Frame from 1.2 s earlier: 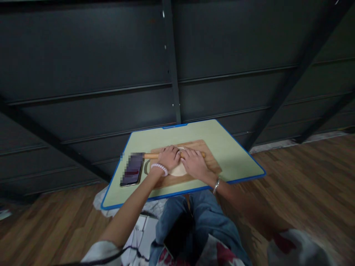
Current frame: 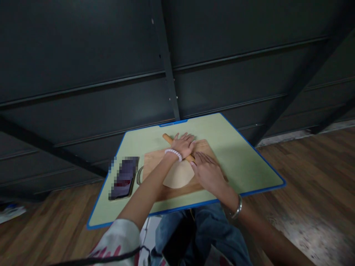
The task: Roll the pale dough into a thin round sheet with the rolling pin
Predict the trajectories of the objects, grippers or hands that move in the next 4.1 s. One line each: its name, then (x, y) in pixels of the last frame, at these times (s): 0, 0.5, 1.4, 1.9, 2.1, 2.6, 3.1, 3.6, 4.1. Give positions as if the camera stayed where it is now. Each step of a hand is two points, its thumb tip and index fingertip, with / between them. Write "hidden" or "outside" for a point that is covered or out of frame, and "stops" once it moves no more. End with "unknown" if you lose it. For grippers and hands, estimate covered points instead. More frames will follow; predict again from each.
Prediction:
wooden rolling pin: (184, 153) (183, 154) (175, 163) (169, 166) (163, 173) (171, 182) (162, 178) (157, 176) (166, 185)
left hand: (195, 142)/(195, 138) (191, 146)/(193, 138) (178, 159)/(183, 151) (170, 166)/(174, 157) (166, 179)/(169, 165) (161, 205)/(161, 193) (154, 206)/(153, 197) (151, 198)/(148, 200) (156, 215)/(159, 194)
right hand: (192, 163)/(194, 155) (194, 165)/(196, 155) (184, 196)/(178, 177) (188, 188)/(181, 172) (191, 181)/(183, 169) (171, 169)/(169, 160) (149, 171)/(141, 164) (134, 163)/(138, 160) (161, 172)/(155, 165)

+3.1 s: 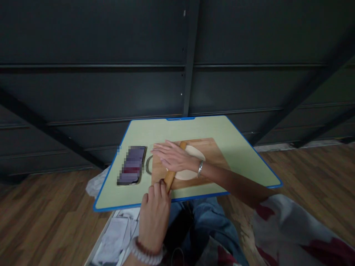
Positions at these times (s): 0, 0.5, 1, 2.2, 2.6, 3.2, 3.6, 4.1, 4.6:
wooden rolling pin: (173, 168) (167, 166) (177, 175) (164, 177) (169, 183) (170, 176) (162, 165) (165, 150) (164, 164)
left hand: (165, 193)/(163, 185) (162, 185)/(158, 187) (167, 201)/(171, 182) (159, 208)/(157, 202) (159, 214)/(158, 202) (163, 185)/(162, 171) (167, 162)/(159, 151) (165, 140)/(165, 133) (167, 166)/(164, 152)
right hand: (161, 160)/(152, 153) (146, 151)/(148, 149) (173, 162)/(166, 155) (144, 165)/(140, 154) (165, 166)/(162, 158) (181, 173)/(180, 158) (174, 161)/(173, 147) (175, 142)/(176, 137) (176, 165)/(176, 153)

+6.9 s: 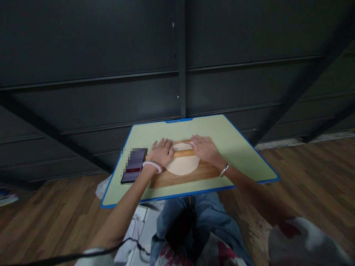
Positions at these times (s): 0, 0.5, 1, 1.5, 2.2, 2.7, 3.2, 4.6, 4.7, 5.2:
wooden rolling pin: (177, 154) (179, 171) (183, 164) (188, 151) (189, 148) (188, 155) (188, 168) (184, 150) (184, 153) (189, 167)
left hand: (172, 148)/(170, 142) (178, 186)/(176, 166) (181, 167)/(179, 153) (190, 140)/(187, 136) (190, 137)/(190, 129) (187, 153)/(184, 144) (195, 181)/(186, 164) (174, 146)/(170, 140) (175, 151)/(171, 143) (187, 182)/(182, 165)
right hand: (192, 143)/(191, 138) (202, 178)/(201, 163) (199, 182)/(204, 164) (204, 155)/(206, 146) (204, 150)/(201, 143) (200, 153)/(197, 145) (201, 162)/(194, 156) (176, 146)/(172, 142) (178, 150)/(173, 145) (188, 171)/(178, 166)

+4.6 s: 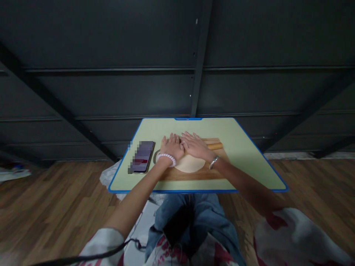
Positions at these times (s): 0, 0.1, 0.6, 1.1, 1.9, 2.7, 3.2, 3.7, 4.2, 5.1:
wooden rolling pin: (191, 149) (191, 152) (196, 166) (193, 162) (180, 149) (187, 156) (197, 166) (193, 156) (190, 144) (192, 147)
left hand: (182, 144)/(178, 137) (183, 148)/(179, 140) (192, 180)/(189, 163) (186, 176)/(181, 161) (171, 145)/(164, 139) (185, 163)/(176, 152) (203, 190)/(192, 171) (191, 161)/(183, 147) (182, 137)/(178, 139) (181, 139)/(180, 139)
right hand: (184, 143)/(181, 139) (185, 148)/(181, 142) (195, 170)/(185, 163) (184, 164)/(175, 158) (164, 134)/(161, 135) (186, 141)/(186, 140) (206, 163)/(202, 153) (197, 155)/(195, 145) (191, 135)/(191, 136) (191, 141)/(193, 136)

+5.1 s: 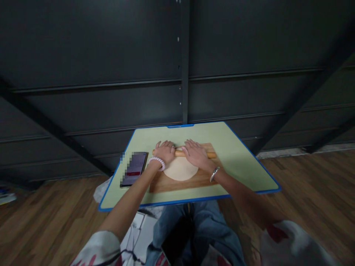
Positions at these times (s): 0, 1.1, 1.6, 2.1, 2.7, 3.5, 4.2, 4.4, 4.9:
wooden rolling pin: (185, 154) (193, 147) (206, 153) stops
left hand: (173, 147)/(173, 147) (160, 172)/(161, 172) (164, 158)/(163, 163) (166, 148)/(164, 152) (199, 167)/(196, 167) (186, 161)/(182, 151) (190, 164)/(185, 153) (198, 166)/(191, 152) (200, 165)/(191, 152)
right hand: (183, 148)/(185, 143) (202, 159)/(196, 160) (207, 151)/(203, 157) (209, 151)/(204, 156) (210, 151)/(206, 156) (208, 153)/(204, 157) stops

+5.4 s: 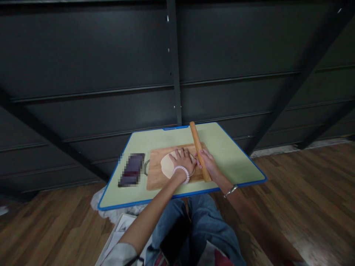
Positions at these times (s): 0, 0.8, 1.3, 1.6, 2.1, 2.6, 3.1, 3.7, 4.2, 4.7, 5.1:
left hand: (195, 158)/(186, 149) (196, 161)/(195, 153) (196, 162)/(197, 154) (194, 170)/(194, 162) (195, 171)/(197, 164) (196, 172)/(197, 167) (184, 161)/(182, 152) (184, 165)/(171, 152) (182, 160)/(180, 154) unknown

